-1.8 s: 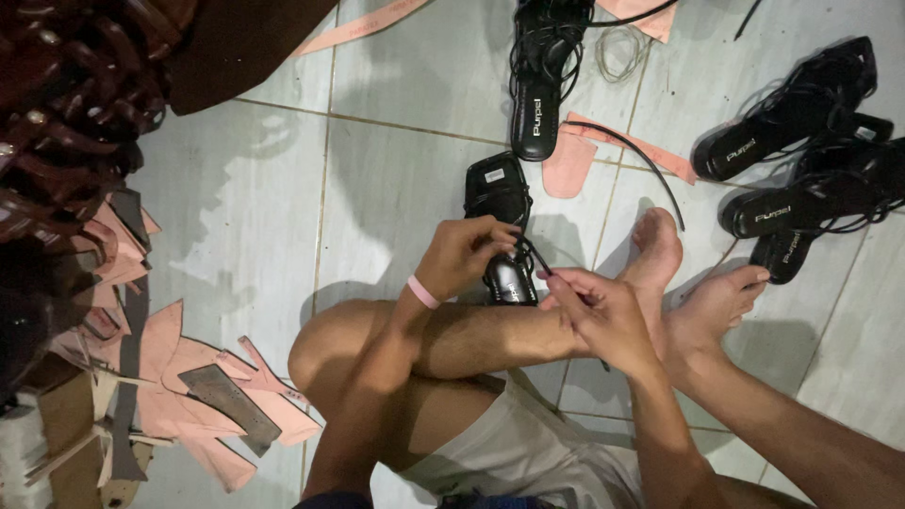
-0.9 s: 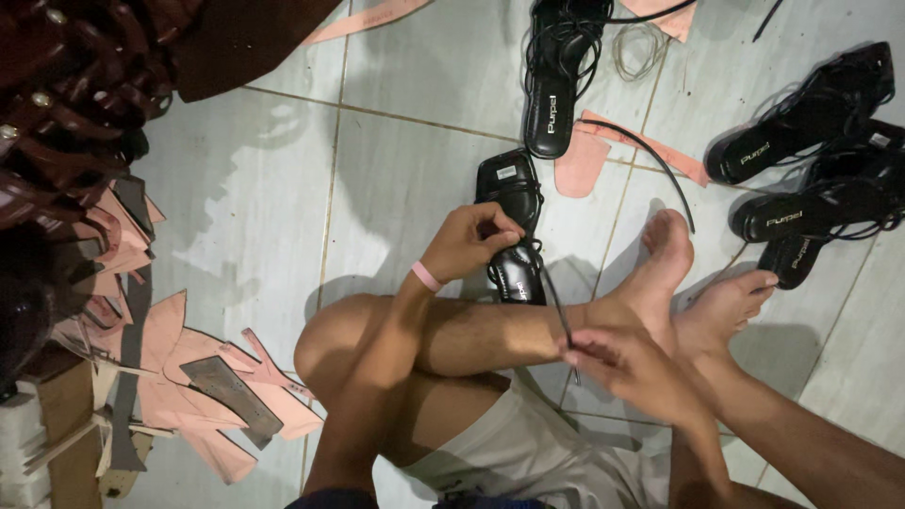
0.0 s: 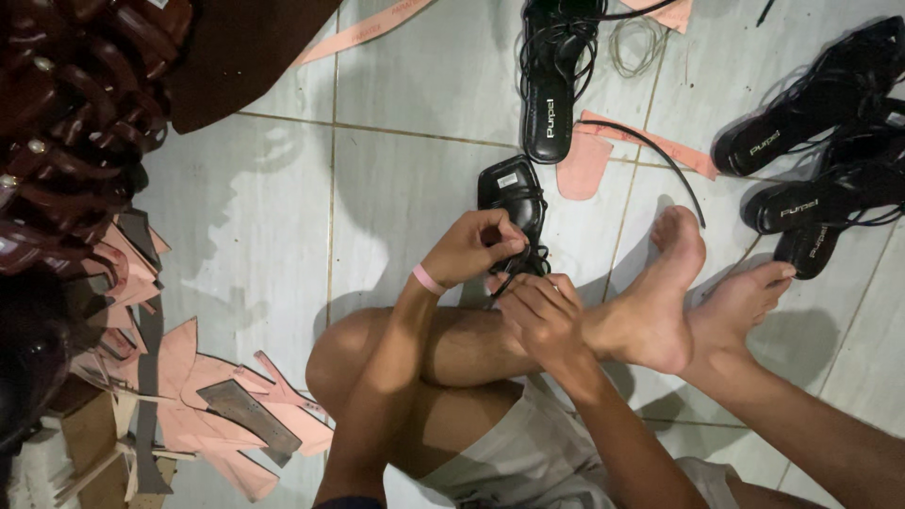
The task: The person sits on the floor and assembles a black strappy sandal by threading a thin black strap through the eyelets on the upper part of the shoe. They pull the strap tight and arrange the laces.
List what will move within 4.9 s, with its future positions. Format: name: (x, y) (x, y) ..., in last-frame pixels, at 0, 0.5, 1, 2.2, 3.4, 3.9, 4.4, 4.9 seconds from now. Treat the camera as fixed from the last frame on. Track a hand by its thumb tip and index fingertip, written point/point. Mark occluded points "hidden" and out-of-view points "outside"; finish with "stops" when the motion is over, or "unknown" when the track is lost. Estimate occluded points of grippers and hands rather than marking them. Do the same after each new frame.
thin black strap: (509, 280) (510, 262) (513, 252) (567, 298) (572, 254) (591, 268) (585, 259) (544, 259)
left hand: (520, 243)/(507, 245) (520, 242)/(508, 247) (519, 238)/(514, 241) (516, 236)/(513, 239) (516, 256)/(521, 238) (523, 271)/(532, 241) (529, 266)/(523, 232) (523, 255)/(522, 235)
right hand: (503, 295)/(499, 289) (500, 278)/(501, 287) (517, 273)/(550, 228) (622, 345)/(614, 342) (545, 253)/(530, 253) (560, 264)/(548, 256) (609, 253)/(634, 223) (566, 264)/(558, 247)

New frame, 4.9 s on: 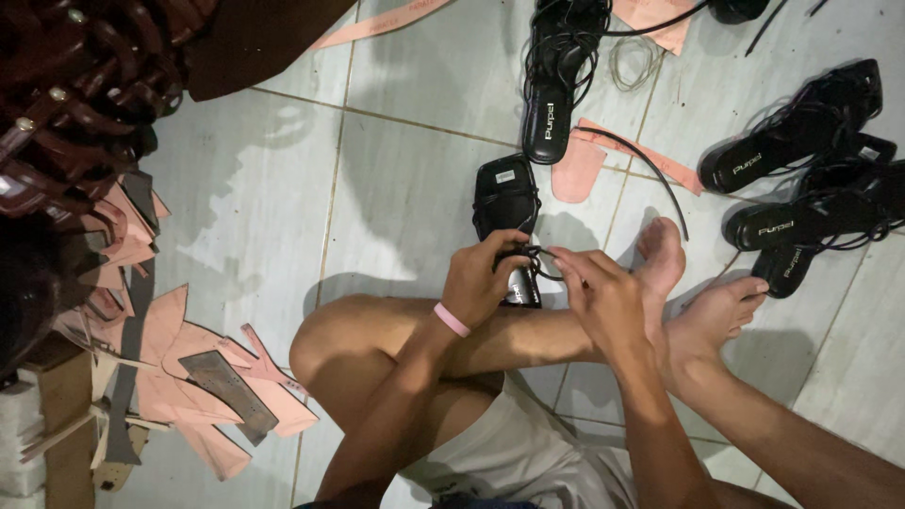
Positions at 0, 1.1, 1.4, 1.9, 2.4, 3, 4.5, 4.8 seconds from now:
black strappy sandal: (509, 232) (520, 237) (536, 244) (531, 241) (541, 244) (532, 234) (519, 222) (514, 223)
thin black strap: (542, 259) (529, 254) (533, 250) (509, 256) (545, 252) (532, 242) (522, 227) (522, 230)
left hand: (522, 255)/(522, 235) (528, 259)/(531, 236) (524, 251)/(525, 224) (467, 246)/(460, 233) (525, 272)/(536, 264) (513, 246)/(518, 232) (510, 232)/(511, 227) (513, 241)/(511, 235)
right hand: (563, 265)/(556, 249) (541, 251)/(540, 244) (527, 282)/(543, 243) (530, 267)/(539, 249) (547, 255)/(550, 234) (539, 259)/(543, 235) (528, 238)/(529, 214) (523, 239)/(524, 213)

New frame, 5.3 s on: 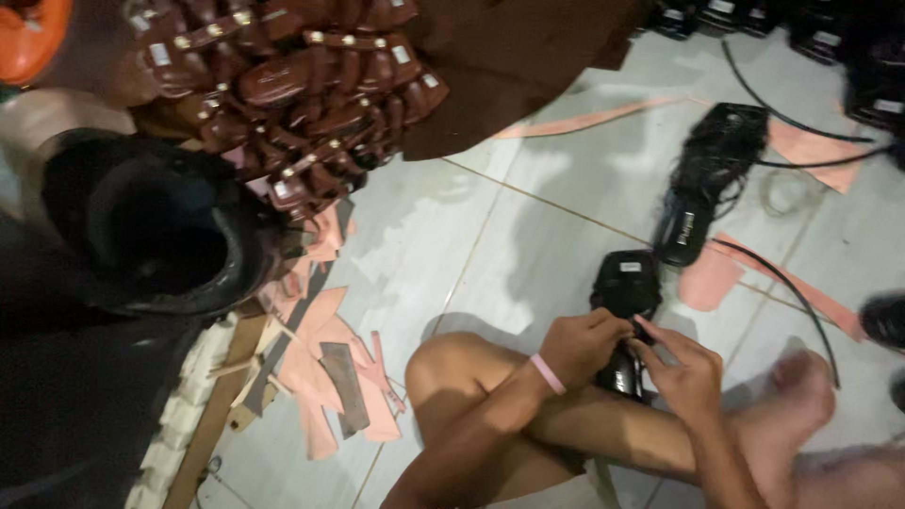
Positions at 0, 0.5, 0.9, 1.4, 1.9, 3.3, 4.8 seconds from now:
left hand: (623, 335)/(626, 331) (624, 344)/(629, 330) (619, 343)/(627, 343) (629, 345)/(616, 332) (632, 347)/(632, 324) (625, 356)/(634, 324) (631, 334)/(623, 332)
right hand: (636, 344)/(644, 317) (659, 348)/(659, 335) (655, 339)/(654, 333) (656, 349)/(644, 338) (645, 343)/(641, 328) (653, 346)/(653, 333) (634, 350)/(641, 339)

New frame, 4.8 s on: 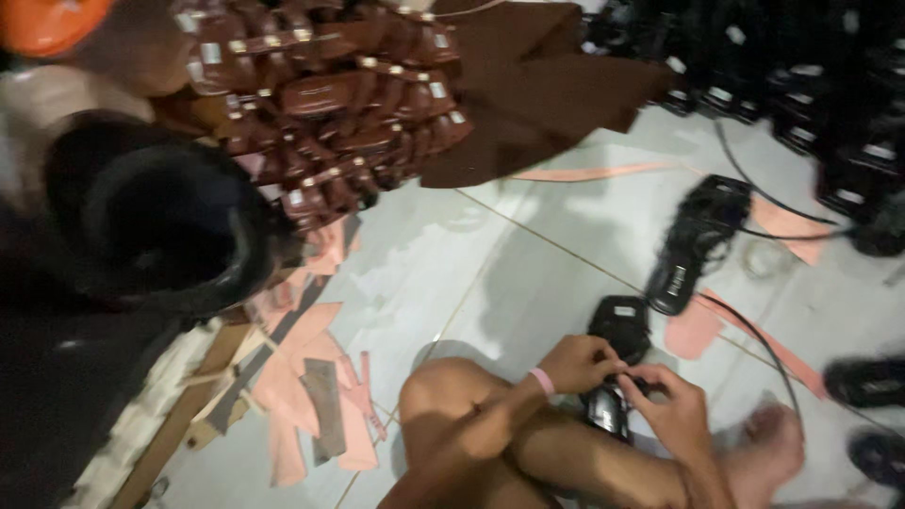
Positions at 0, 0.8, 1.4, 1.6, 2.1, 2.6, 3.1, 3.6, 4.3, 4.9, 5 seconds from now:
black strappy sandal: (614, 366) (623, 360) (623, 353) (626, 359) stops
thin black strap: (624, 372) (622, 375) (639, 362) (642, 365) (644, 371) (639, 367) (640, 369) (644, 361) (622, 375) (646, 363) (647, 363)
left hand: (622, 367)/(614, 366) (618, 363)/(609, 367) (632, 372)/(636, 355) (631, 371)/(637, 358) (635, 374)/(639, 364) (641, 379)/(638, 363) (644, 379)/(640, 367) (625, 358)/(621, 356) (617, 364)/(610, 364) (645, 374)/(649, 355) (644, 375)/(649, 357)
right hand: (624, 383)/(631, 374) (624, 381)/(630, 375) (641, 382)/(645, 368) (645, 375)/(649, 368) (654, 386)/(655, 376) (640, 377)/(635, 365) (643, 368)/(637, 364) (660, 381)/(667, 362) (628, 382)/(632, 377) (650, 380)/(655, 369) (651, 377)/(655, 369)

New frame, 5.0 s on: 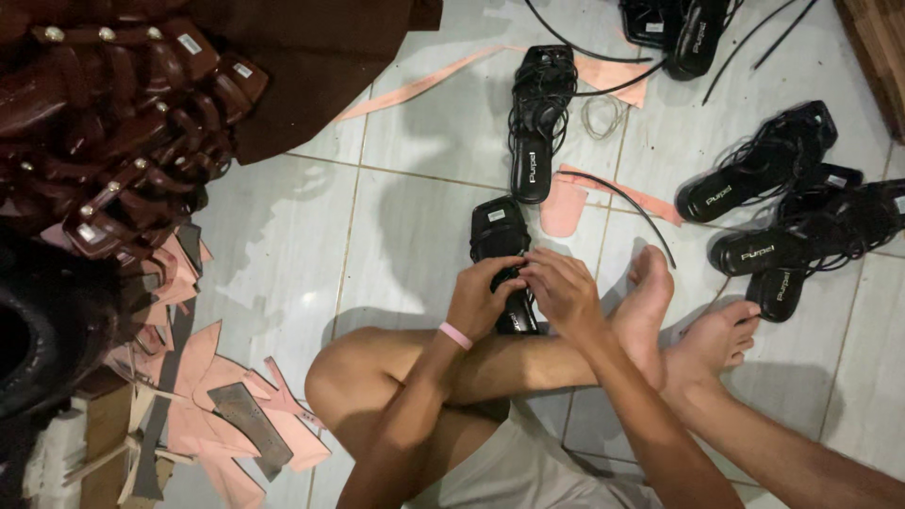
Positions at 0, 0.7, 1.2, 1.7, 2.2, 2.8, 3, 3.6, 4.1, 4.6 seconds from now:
thin black strap: (520, 264) (516, 268) (517, 274) (508, 284) (509, 277) (519, 287) (524, 282) (523, 281) (525, 286) (525, 293)
left hand: (522, 277)/(520, 258) (514, 280)/(516, 268) (504, 272)/(500, 269) (503, 273)/(495, 278) (507, 267)/(506, 267) (512, 276)/(511, 273) (516, 280)/(507, 255) (524, 298)/(521, 269) (523, 290)/(520, 281) (517, 295)/(516, 280)
right hand: (528, 276)/(527, 268) (532, 283)/(532, 274) (517, 292)/(523, 266) (510, 291)/(512, 284) (512, 285)/(514, 274) (520, 297)/(524, 284) (527, 300)/(539, 271) (531, 289)/(533, 270) (533, 286)/(533, 280) (533, 294)/(538, 286)

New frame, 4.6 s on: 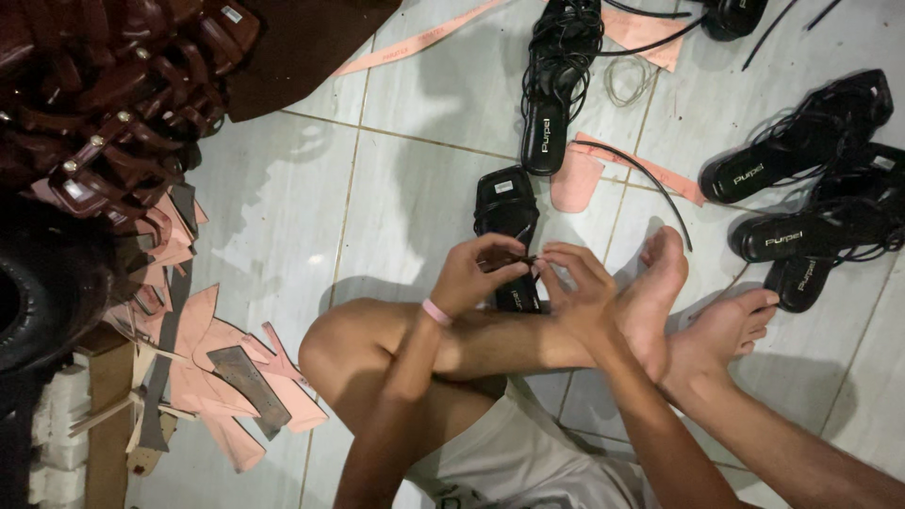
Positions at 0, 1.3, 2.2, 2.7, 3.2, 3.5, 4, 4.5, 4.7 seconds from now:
thin black strap: (530, 262) (531, 246) (530, 251) (525, 244) (516, 247) (516, 248) (522, 247) (524, 249) (534, 244)
left hand: (522, 264)/(521, 248) (522, 226)/(522, 218) (516, 267)/(522, 233) (511, 246)/(513, 235) (514, 238)/(505, 240) (512, 232)/(502, 235) (514, 236)/(505, 239) (512, 232)/(506, 233) (507, 245)/(500, 212)
right hand: (538, 263)/(545, 256) (543, 247)/(540, 243) (543, 244)/(546, 251) (538, 257)/(540, 244) (515, 254)/(520, 237) (524, 251)/(526, 237) (528, 253)/(533, 243) (535, 252)/(543, 248) (555, 248)/(555, 231)

